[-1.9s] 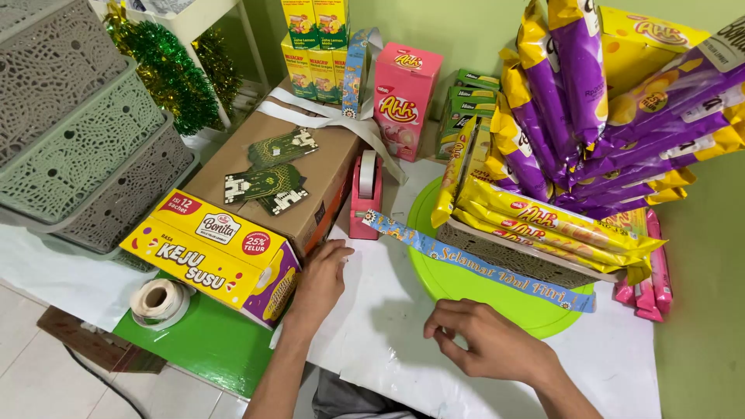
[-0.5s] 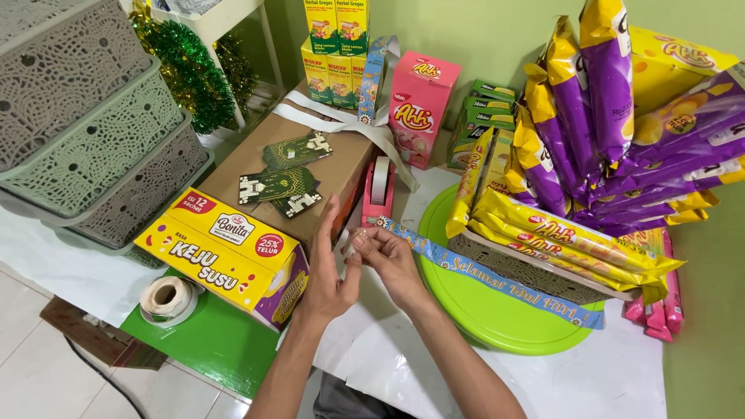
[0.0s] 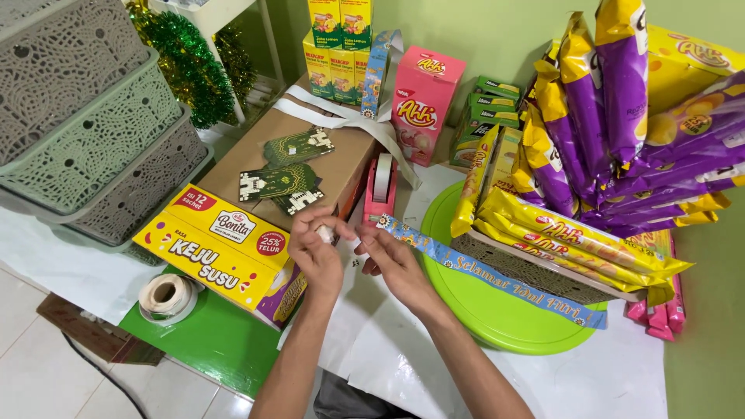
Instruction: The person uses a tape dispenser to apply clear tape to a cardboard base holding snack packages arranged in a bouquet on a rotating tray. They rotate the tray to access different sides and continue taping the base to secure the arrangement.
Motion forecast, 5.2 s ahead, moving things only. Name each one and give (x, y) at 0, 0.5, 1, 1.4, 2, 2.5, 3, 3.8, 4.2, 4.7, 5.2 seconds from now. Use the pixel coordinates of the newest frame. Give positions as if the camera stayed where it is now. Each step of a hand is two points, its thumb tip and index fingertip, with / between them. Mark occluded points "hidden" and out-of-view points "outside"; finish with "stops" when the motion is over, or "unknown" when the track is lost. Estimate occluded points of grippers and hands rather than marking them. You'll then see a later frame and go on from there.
crumpled ball of clear tape: (325, 234) (343, 229) (354, 226) (363, 223) (379, 218) hidden hidden hidden hidden hidden hidden
left hand: (304, 230)/(332, 213) (339, 219)/(352, 213) (375, 249)/(365, 203) (368, 272)/(322, 204) (370, 249)/(333, 194) (365, 200)/(375, 180) (404, 244)/(351, 168) (321, 211)/(315, 176) (325, 209)/(319, 179) (365, 208)/(359, 172) (384, 220)/(375, 193)
right hand: (365, 236)/(354, 236) (382, 219)/(367, 215) (372, 194)/(357, 194) (375, 196)/(356, 227) (402, 184)/(364, 202) (414, 182)/(358, 182) (384, 180)/(370, 186) (402, 182)/(365, 220) (373, 197)/(393, 167) (369, 205)/(395, 158) (363, 193)/(379, 152)

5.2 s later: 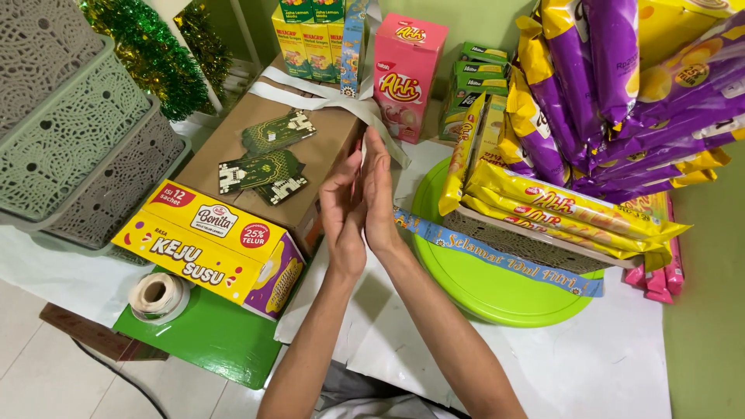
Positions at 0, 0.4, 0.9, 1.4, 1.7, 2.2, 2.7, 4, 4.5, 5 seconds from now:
crumpled ball of clear tape: hidden hidden hidden hidden (367, 201) (341, 185) (346, 189) (339, 203) (343, 208) (337, 228)
left hand: (365, 201)/(353, 173) (323, 192)/(317, 134) (317, 200)/(324, 163) (369, 214)/(355, 167) (368, 209)/(355, 170) (348, 194)/(311, 157) (308, 201)/(305, 149) (273, 195)/(309, 139) (273, 193)/(315, 144) (276, 190)/(322, 150)
right hand: (342, 174)/(357, 130) (332, 194)/(342, 155) (340, 211)/(339, 167) (383, 163)/(356, 144) (401, 155)/(357, 146) (370, 173)/(352, 159) (348, 188)/(349, 180) (342, 205)/(340, 193) (344, 211)/(342, 197) (344, 226)/(339, 215)

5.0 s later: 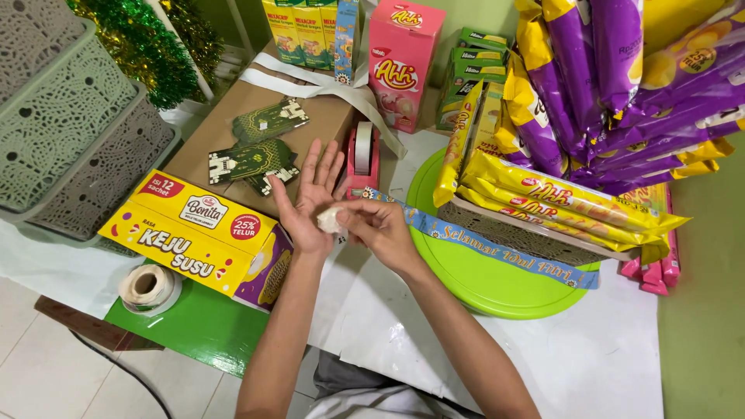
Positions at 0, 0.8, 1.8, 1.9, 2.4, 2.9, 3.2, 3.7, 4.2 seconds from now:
crumpled ball of clear tape: (331, 219) (332, 194) hidden hidden hidden hidden hidden hidden hidden
left hand: (267, 181)/(315, 138) (303, 170)/(327, 144) (336, 223)/(331, 192) (340, 221)/(335, 186) (357, 210)/(338, 168) (350, 226)/(337, 172) (352, 224)/(337, 172) (354, 211)/(337, 173) (354, 211)/(335, 171)
right hand: (338, 217)/(332, 206) (344, 220)/(349, 192) (348, 238)/(358, 210) (352, 235)/(365, 207) (359, 207)/(380, 179) (347, 188)/(359, 183) (356, 186)/(355, 185) stops

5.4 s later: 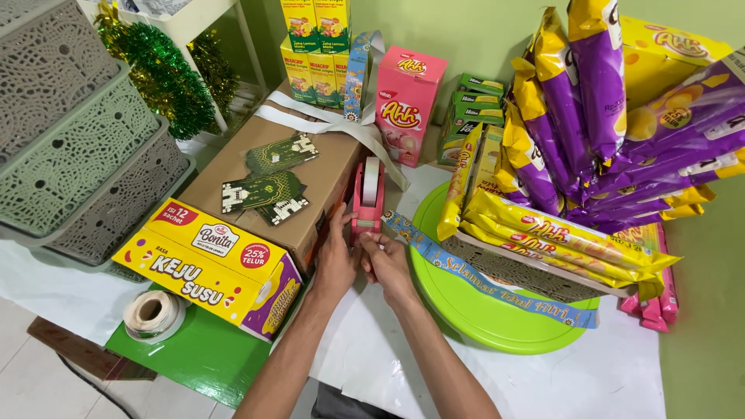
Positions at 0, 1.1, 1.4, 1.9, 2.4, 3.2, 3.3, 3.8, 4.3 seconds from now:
left hand: (361, 240)/(343, 203) (349, 252)/(342, 202) stops

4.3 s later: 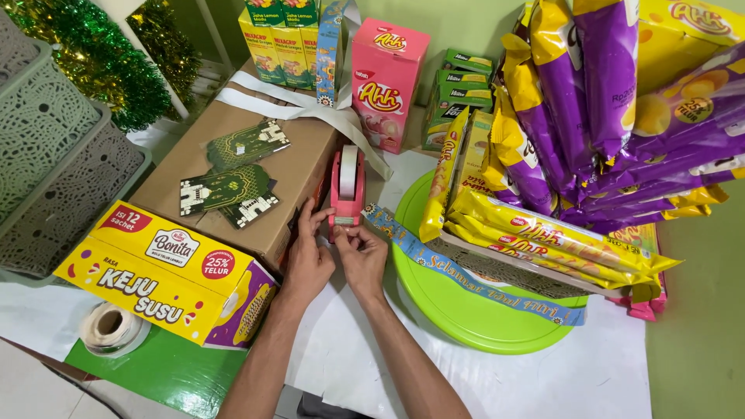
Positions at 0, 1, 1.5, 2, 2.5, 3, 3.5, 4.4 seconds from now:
blue Selamat Idul Fitri ribbon strip: (467, 279) (467, 279) (467, 279) (467, 279) (468, 281) (479, 291) (478, 295) (493, 273)
small piece of clear tape: hidden (407, 304) (488, 331) (489, 335) hidden hidden hidden hidden
left hand: (320, 253)/(310, 198) (334, 246)/(337, 221) (490, 339)/(488, 307) (491, 347)/(492, 342) (458, 297)/(465, 278) (475, 298)/(475, 279) (436, 292)/(420, 284) (429, 266)/(429, 255)
right hand: (337, 229)/(336, 233) (402, 331)/(397, 293) (499, 359)/(482, 306) (489, 348)/(481, 323) (547, 330)/(564, 309) (533, 322)/(549, 293) (562, 329)/(583, 307) (600, 318)/(683, 309)

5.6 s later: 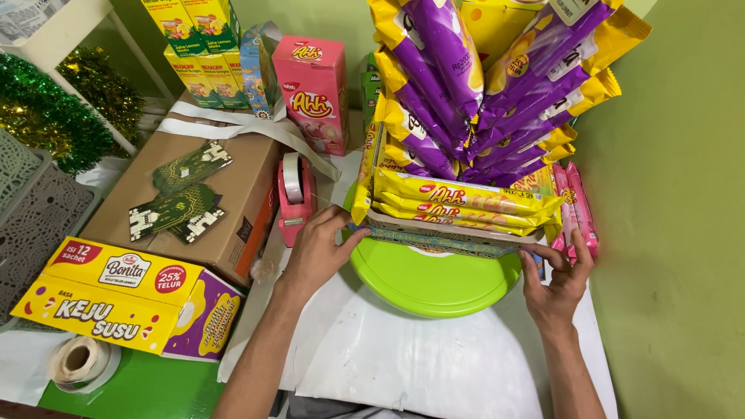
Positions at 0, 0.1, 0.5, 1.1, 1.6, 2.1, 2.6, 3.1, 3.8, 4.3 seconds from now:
blue Selamat Idul Fitri ribbon strip: (440, 241) (439, 241) (439, 241) (438, 242) (438, 242) (438, 242) (439, 243) (443, 251) (443, 247) (452, 251)
left hand: (365, 233)/(357, 227) (364, 233)/(356, 227) (367, 229)/(361, 222) (361, 226)/(360, 218) (363, 227)/(360, 224) (365, 226)/(364, 206) (399, 247)/(341, 189) (447, 257)/(344, 202) (460, 258)/(360, 200) (455, 250)/(361, 203)
right hand: (522, 255)/(577, 229) (523, 253)/(578, 227) (523, 254)/(581, 225) (520, 258)/(578, 229) (520, 258)/(575, 229) (519, 258)/(575, 229) (518, 259)/(574, 230) (509, 267)/(575, 233) (510, 266)/(586, 239) (592, 302)/(612, 294)

